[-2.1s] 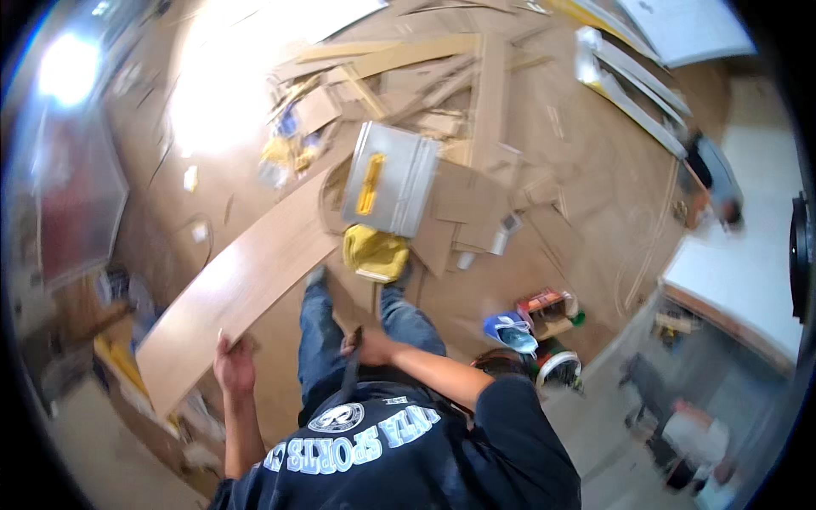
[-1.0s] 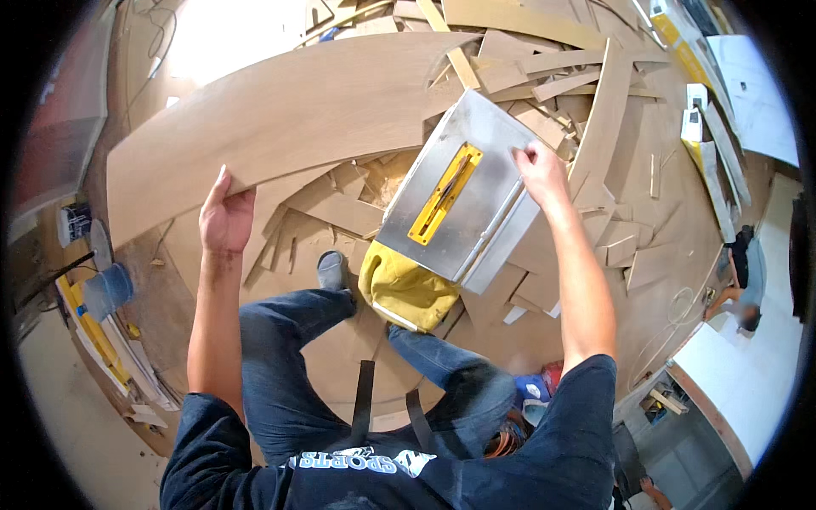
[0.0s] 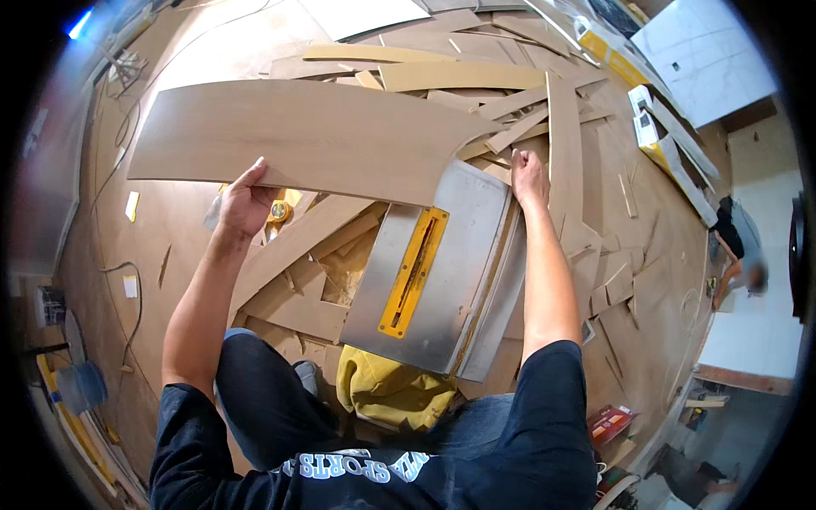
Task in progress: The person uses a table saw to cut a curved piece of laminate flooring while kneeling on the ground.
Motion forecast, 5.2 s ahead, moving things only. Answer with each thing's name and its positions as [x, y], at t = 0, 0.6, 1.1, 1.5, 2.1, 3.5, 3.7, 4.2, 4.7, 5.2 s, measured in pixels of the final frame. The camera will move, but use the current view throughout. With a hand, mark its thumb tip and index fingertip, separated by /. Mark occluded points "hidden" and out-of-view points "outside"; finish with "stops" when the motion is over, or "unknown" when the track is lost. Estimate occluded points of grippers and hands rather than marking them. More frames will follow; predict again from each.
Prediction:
wood-grain laminate plank with a curved cut: [300, 134] [314, 161] [322, 170] [323, 174] [321, 177] [324, 175] [324, 177] [324, 180] [324, 183] [322, 188]
left hand: [257, 162]/[267, 157] [278, 190]/[283, 191] [272, 198]/[279, 198] [269, 202]/[276, 201] [271, 209]/[273, 203] [267, 206]/[273, 203] [269, 207]/[271, 201] [266, 210]/[273, 208] [266, 215]/[270, 211] [262, 221]/[267, 219]
right hand: [515, 151]/[522, 158] [477, 144]/[492, 128] [477, 150]/[493, 135] [477, 153]/[493, 137] [476, 154]/[492, 137] [477, 156]/[494, 140] [477, 158]/[494, 142] [478, 164]/[495, 149] [477, 169]/[495, 154] [473, 174]/[492, 158]

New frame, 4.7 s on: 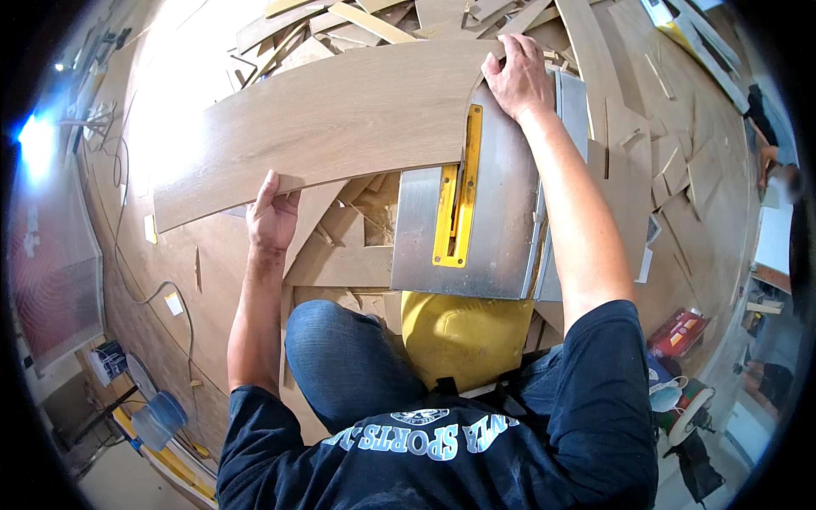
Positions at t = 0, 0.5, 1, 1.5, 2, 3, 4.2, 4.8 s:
wood-grain laminate plank with a curved cut: [319, 120] [319, 126] [319, 133] [316, 142] [312, 153] [317, 138] [310, 160] [316, 149]
left hand: [269, 179]/[272, 173] [267, 186]/[272, 183] [266, 195]/[271, 190] [264, 202]/[270, 197] [260, 213]/[266, 208] [262, 199]/[269, 191] [258, 219]/[265, 213] [258, 212]/[266, 202]
right hand: [491, 55]/[505, 36] [489, 61]/[503, 41] [490, 68]/[504, 47] [489, 74]/[505, 55] [487, 84]/[501, 62] [491, 73]/[506, 53] [486, 93]/[503, 71] [490, 87]/[508, 66]

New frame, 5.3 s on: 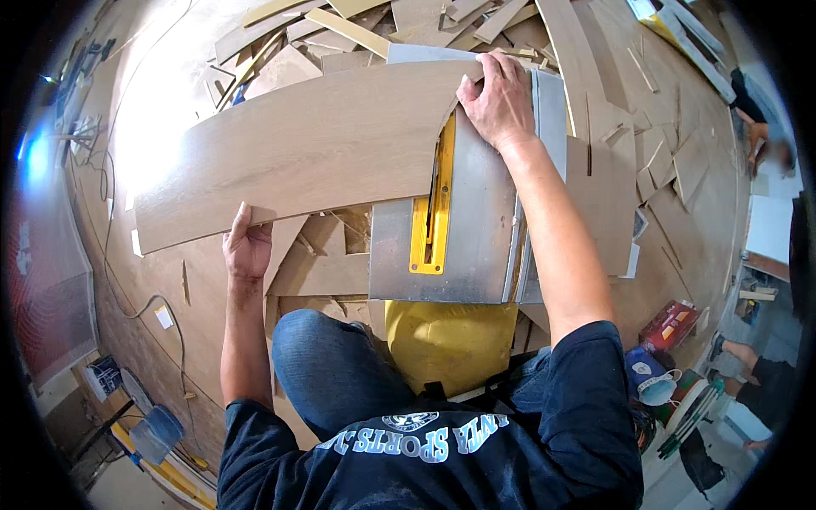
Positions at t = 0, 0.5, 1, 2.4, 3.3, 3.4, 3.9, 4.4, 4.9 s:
wood-grain laminate plank with a curved cut: [292, 150] [290, 159] [288, 164] [283, 184] [294, 168] [294, 168] [295, 165] [296, 157] [292, 151]
left hand: [240, 212]/[247, 206] [241, 221]/[247, 215] [240, 226]/[246, 219] [229, 247]/[236, 237] [235, 233]/[242, 225] [235, 233]/[242, 224] [235, 229]/[243, 217] [236, 218]/[244, 210] [238, 209]/[245, 204]
right hand: [467, 78]/[483, 57] [466, 85]/[482, 63] [465, 90]/[482, 68] [472, 108]/[469, 90] [488, 94]/[481, 76] [487, 94]/[481, 76] [488, 91]/[482, 74] [490, 85]/[485, 67] [488, 77]/[482, 59]

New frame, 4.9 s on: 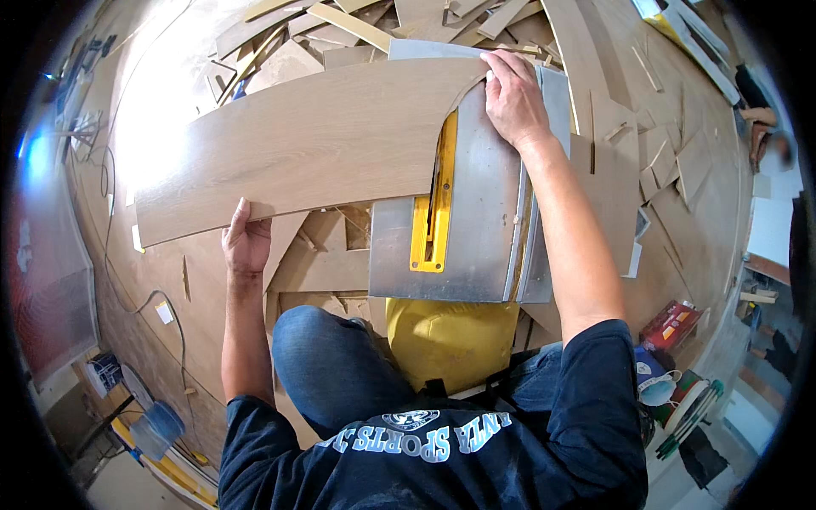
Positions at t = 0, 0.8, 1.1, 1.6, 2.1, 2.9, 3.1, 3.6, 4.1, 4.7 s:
wood-grain laminate plank with a curved cut: [292, 147] [289, 163] [289, 165] [288, 172] [282, 181] [271, 187] [277, 183] [283, 175] stops
left hand: [238, 206]/[244, 201] [237, 224]/[244, 215] [238, 225]/[244, 217] [236, 234]/[242, 224] [232, 239]/[239, 230] [222, 244]/[228, 235] [225, 239]/[233, 228] [230, 234]/[236, 224] stops
right hand: [492, 73]/[486, 55] [489, 88]/[483, 69] [489, 91]/[484, 72] [487, 99]/[483, 81] [482, 109]/[478, 90] [482, 115]/[471, 97] [489, 114]/[479, 96] [496, 107]/[487, 90] stops

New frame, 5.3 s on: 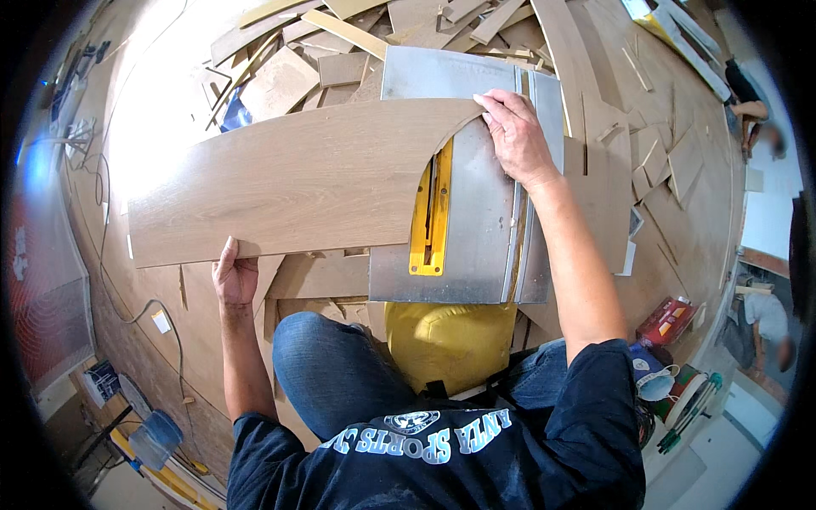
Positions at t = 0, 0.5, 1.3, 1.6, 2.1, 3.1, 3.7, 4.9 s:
wood-grain laminate plank with a curved cut: [281, 185] [276, 187] [262, 190] stops
right hand: [489, 115]/[479, 98] [484, 120]/[474, 102] [483, 127]/[472, 110] [483, 127]/[475, 108] [488, 120]/[479, 102] [483, 127]/[473, 108] [480, 131]/[470, 113] [478, 132]/[470, 114]

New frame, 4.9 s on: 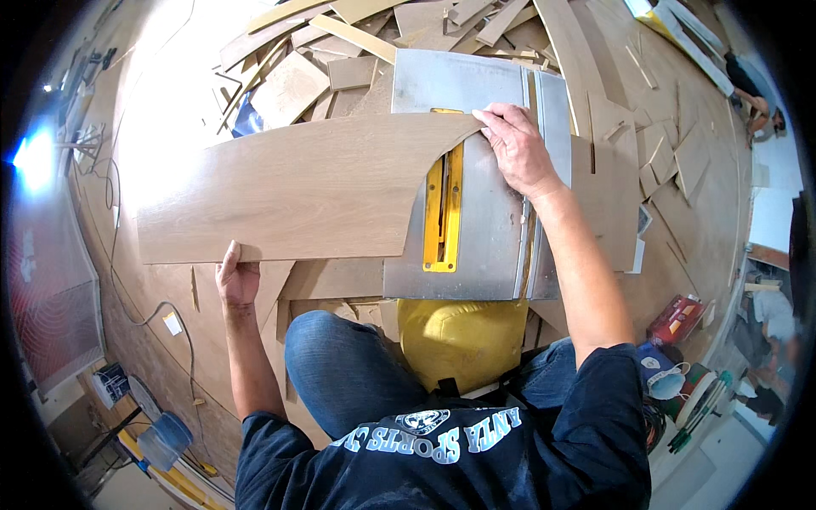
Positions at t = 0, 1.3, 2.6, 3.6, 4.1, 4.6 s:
left hand: [230, 248]/[236, 237] [236, 240]/[243, 230] [231, 247]/[239, 236] [247, 246]/[255, 234] [252, 240]/[258, 232] [250, 242]/[253, 227]
right hand: [487, 132]/[478, 114] [497, 124]/[488, 106] [490, 132]/[482, 114] [498, 111]/[487, 94] stops

